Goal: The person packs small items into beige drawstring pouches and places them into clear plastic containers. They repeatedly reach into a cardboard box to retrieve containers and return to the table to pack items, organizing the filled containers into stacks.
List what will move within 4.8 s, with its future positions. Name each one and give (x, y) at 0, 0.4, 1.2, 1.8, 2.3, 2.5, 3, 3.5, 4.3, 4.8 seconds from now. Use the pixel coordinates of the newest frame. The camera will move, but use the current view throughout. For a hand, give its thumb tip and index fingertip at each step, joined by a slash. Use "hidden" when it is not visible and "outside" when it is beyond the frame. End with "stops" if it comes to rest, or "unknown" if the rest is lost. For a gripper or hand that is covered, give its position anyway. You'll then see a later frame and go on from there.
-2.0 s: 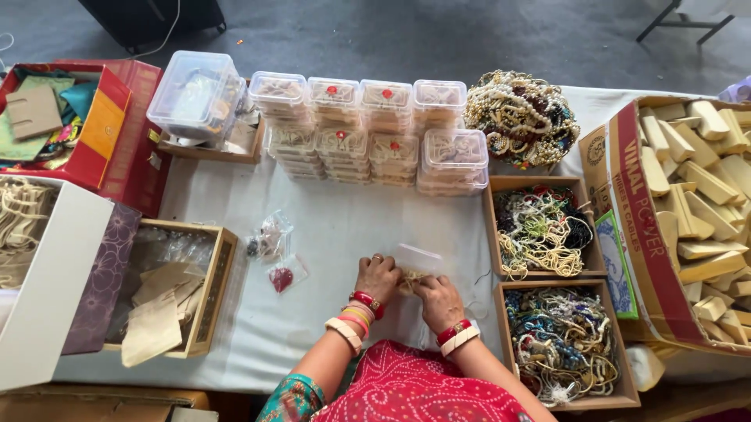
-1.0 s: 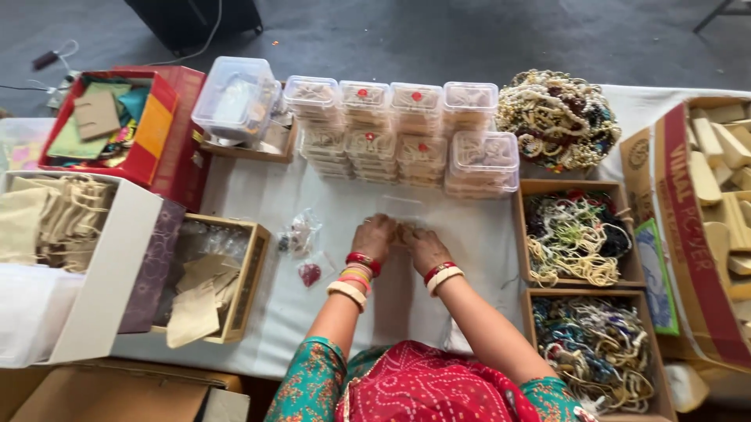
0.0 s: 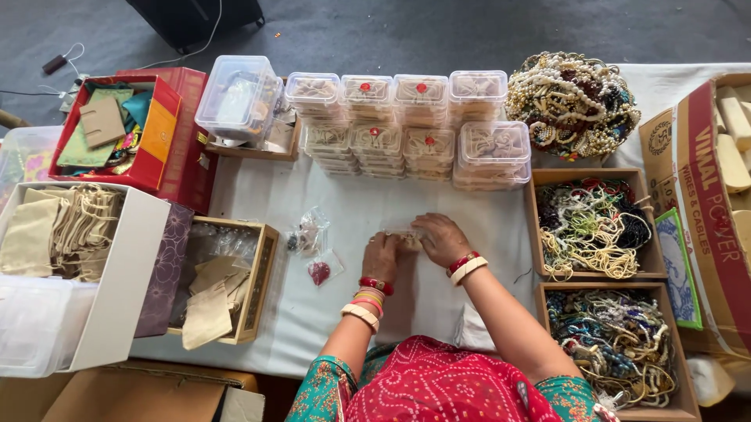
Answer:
small clear plastic container: (404, 239) (401, 238) (402, 243) (405, 168) (416, 147) (409, 151) (418, 145) stops
beige drawstring pouch: (406, 240) (401, 239) (402, 244) (406, 170) (414, 148) (407, 152) (418, 145) stops
beige drawstring pouch: (207, 318) (207, 318) (207, 318) (207, 318) (207, 318) (207, 318) (207, 318) (207, 318) (253, 236) (351, 232)
left hand: (394, 251)/(398, 239) (392, 254)/(385, 230) (392, 255)/(392, 238) (380, 272)/(372, 251) (380, 272)/(374, 253) (382, 271)/(375, 254) (375, 272)/(373, 255) (271, 250)/(267, 249) (275, 238)/(263, 241) (359, 225)/(351, 214)
right hand: (423, 239)/(415, 225) (426, 246)/(411, 236) (414, 256)/(409, 243) (422, 179)/(421, 165) (437, 157)/(427, 151) (426, 168)/(423, 147) (378, 341)/(376, 306) (382, 342)/(372, 314) (381, 255)/(381, 245) (363, 234)/(358, 220)

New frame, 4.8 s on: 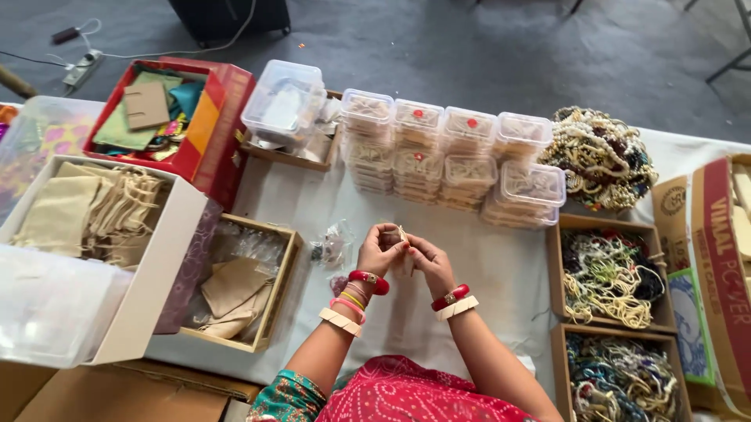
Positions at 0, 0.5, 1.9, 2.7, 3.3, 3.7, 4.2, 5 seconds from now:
beige drawstring pouch: (401, 246) (419, 255) (344, 218) (385, 232) (402, 251) (404, 262) (406, 246) (411, 254)
small clear bag of red beads: (339, 284) (339, 284) (349, 277) (395, 226) hidden hidden hidden hidden
left hand: (403, 241)/(395, 227) (415, 259)/(413, 242) (363, 236)/(336, 201) (395, 246)/(384, 209) (419, 281)/(402, 220) (406, 242)/(414, 245) (407, 234)/(408, 235) (394, 229)/(405, 226)
right hand: (410, 250)/(404, 235) (431, 244)/(430, 238) (365, 269)/(370, 255) (406, 225)/(414, 227) (407, 261)/(401, 260) (411, 268)/(410, 253) (413, 251)/(414, 239) (440, 249)/(436, 241)

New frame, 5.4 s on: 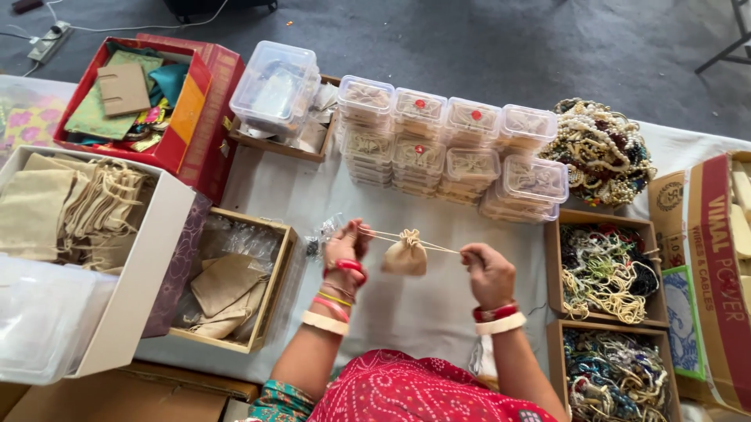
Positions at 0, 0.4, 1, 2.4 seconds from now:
beige drawstring pouch: (405, 256) (406, 260) (428, 250) (420, 252)
left hand: (352, 223)/(359, 222) (361, 230)/(368, 229) (402, 257)/(395, 253) (417, 257)/(409, 252)
right hand: (463, 254)/(458, 252) (469, 258)/(465, 256) (471, 251)/(470, 249) (429, 263)/(437, 253)

